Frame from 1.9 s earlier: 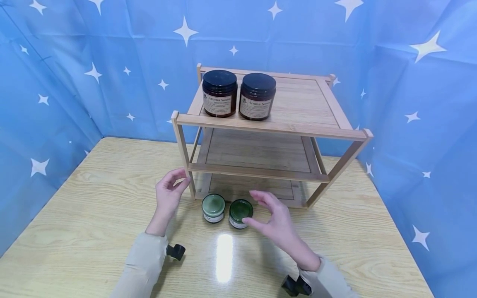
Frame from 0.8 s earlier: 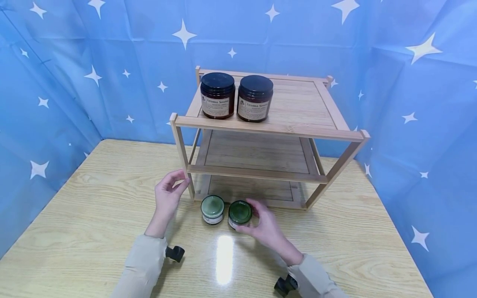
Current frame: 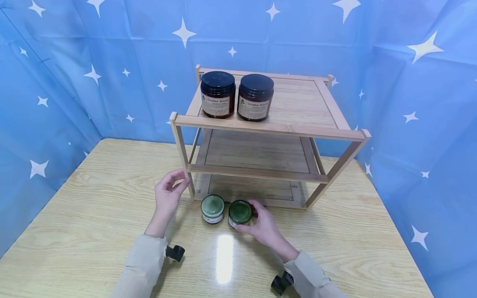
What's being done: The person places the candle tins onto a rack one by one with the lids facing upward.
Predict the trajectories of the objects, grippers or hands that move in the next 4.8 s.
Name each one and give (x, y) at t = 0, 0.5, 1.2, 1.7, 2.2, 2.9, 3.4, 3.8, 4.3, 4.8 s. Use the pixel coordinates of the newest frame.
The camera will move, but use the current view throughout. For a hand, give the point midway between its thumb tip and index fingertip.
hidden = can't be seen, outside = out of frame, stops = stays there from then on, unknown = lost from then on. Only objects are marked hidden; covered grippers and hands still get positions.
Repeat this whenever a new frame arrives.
dark green candle jar: (240, 214) (241, 213) (249, 207) (259, 200) (269, 189) (282, 172) (293, 155) (306, 134) (313, 114) (314, 97)
right hand: (245, 216) (246, 215) (255, 208) (265, 200) (275, 190) (288, 172) (298, 154) (310, 131) (317, 111) (317, 92)

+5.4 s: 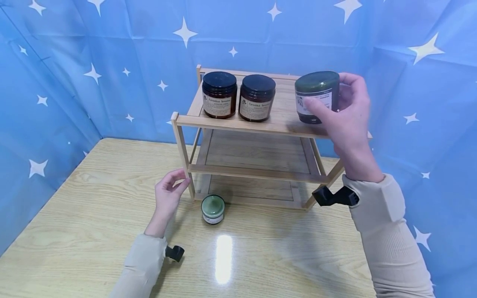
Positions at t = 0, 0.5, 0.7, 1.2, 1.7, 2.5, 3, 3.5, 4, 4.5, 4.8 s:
dark green candle jar: (317, 97) (318, 94) (318, 96) (318, 94) (317, 96) (312, 98) (307, 100) (298, 102) (295, 101) stops
right hand: (323, 88) (322, 90) (320, 93) (325, 89) (328, 88) (318, 88) (309, 90) (299, 94) (296, 94) stops

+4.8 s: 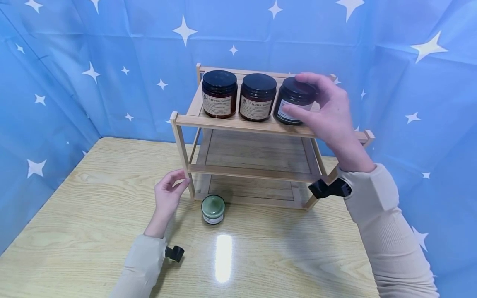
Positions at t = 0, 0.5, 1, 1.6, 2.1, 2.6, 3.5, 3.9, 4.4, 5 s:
right hand: (295, 94) (307, 94) (320, 110) (313, 145) (302, 162) (287, 174) (258, 195) (251, 200) (239, 209) (230, 212)

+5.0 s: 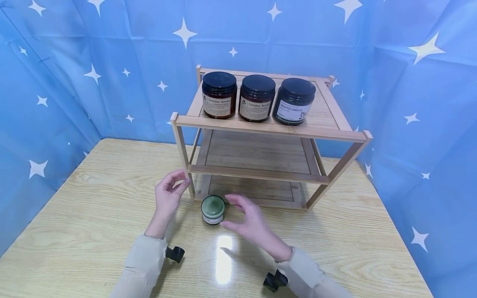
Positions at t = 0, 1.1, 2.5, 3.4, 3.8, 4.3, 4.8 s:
light green candle jar: (213, 209) (214, 209) (223, 210) (235, 206) (245, 201) (259, 194) (271, 188)
right hand: (229, 212) (218, 208) (227, 209) (240, 205) (251, 200) (265, 193) (277, 187)

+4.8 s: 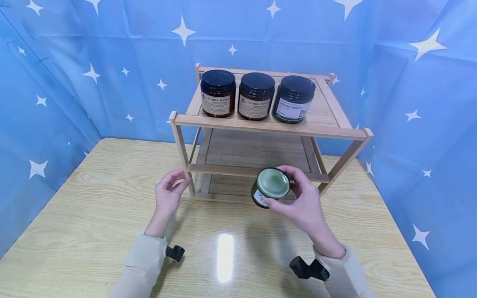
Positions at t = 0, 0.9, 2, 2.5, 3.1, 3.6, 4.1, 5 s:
light green candle jar: (271, 187) (304, 173) (360, 135) (372, 109) (371, 101) (364, 98) (361, 98) (360, 97)
right hand: (277, 185) (312, 169) (369, 128) (379, 97) (377, 86) (369, 90) (365, 91) (371, 88)

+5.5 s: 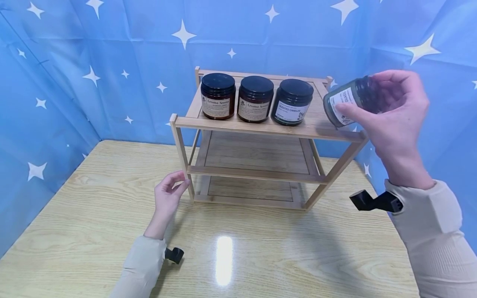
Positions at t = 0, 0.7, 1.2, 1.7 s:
light green candle jar: (352, 102) (337, 104) (329, 106) (326, 105)
right hand: (362, 91) (339, 96) (329, 101) (326, 101)

